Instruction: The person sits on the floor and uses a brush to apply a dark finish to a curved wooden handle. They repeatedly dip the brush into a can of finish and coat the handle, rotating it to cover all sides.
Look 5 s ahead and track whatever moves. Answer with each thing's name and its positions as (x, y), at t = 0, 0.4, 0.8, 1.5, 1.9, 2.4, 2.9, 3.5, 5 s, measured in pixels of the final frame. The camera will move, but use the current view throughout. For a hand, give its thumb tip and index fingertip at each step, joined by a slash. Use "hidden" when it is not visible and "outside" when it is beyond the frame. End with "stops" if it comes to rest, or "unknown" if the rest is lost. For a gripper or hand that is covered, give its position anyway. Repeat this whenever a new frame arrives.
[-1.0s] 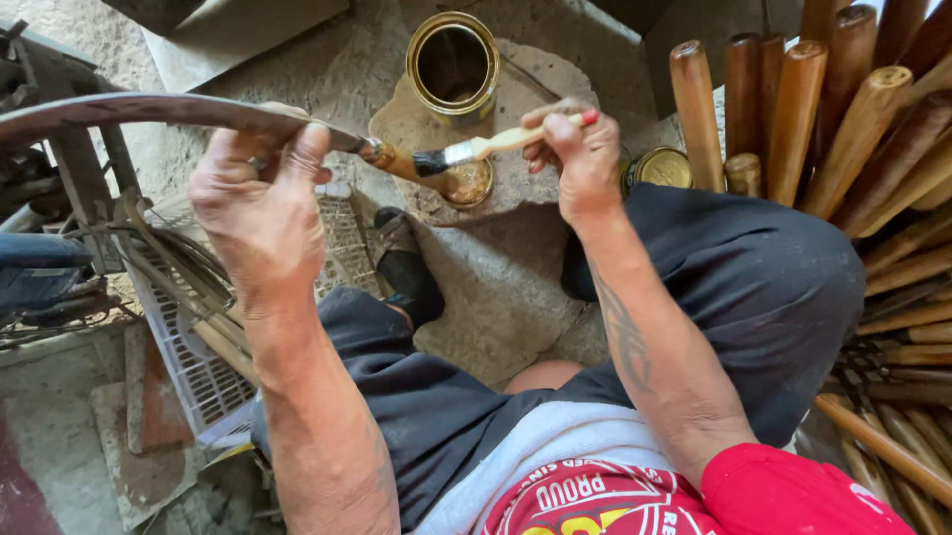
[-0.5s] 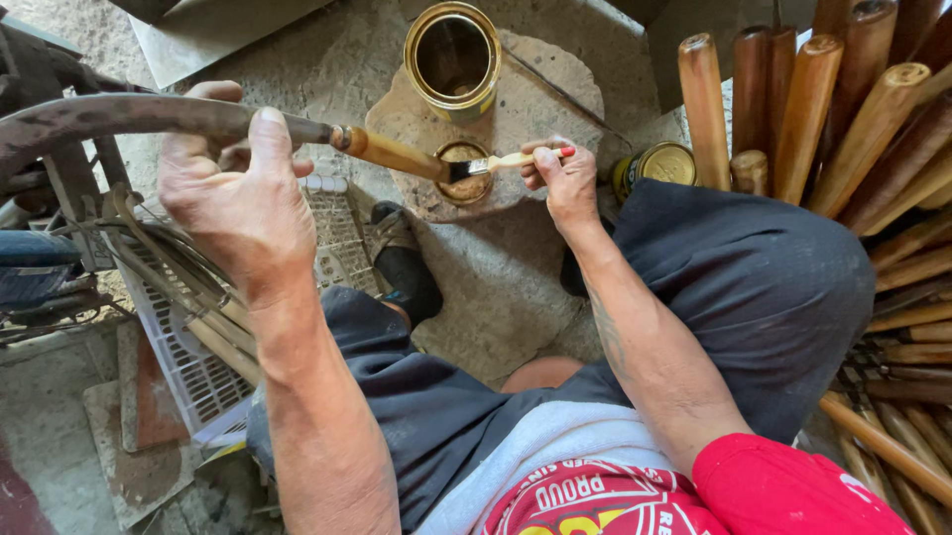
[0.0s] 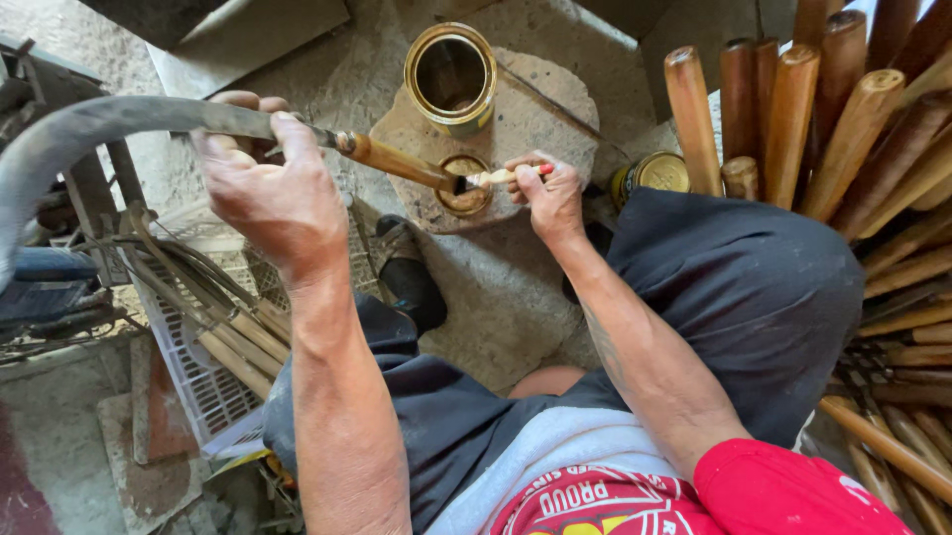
curved sickle with wooden handle: (231, 119) (231, 95) (246, 103) (256, 88) (247, 87) (282, 112) (274, 135) (234, 170) (236, 158)
paintbrush with red-tipped handle: (501, 177) (484, 151) (495, 123) (512, 125) (525, 130) (511, 146) (505, 154) (509, 167) (446, 73)
left hand: (280, 115)/(253, 103) (309, 98)/(298, 85) (325, 99)/(311, 84) (353, 103)/(336, 103) (349, 103)/(330, 106) (371, 145)/(359, 103) (328, 162)/(317, 121) (255, 175)/(252, 159) (261, 164)/(249, 167)
right hand: (518, 162)/(505, 164) (510, 142)/(492, 141) (560, 122)/(531, 118) (583, 123)/(558, 117) (584, 122)/(561, 119) (570, 134)/(543, 131) (549, 139)/(531, 141) (526, 151)/(515, 152) (425, 47)/(433, 53)

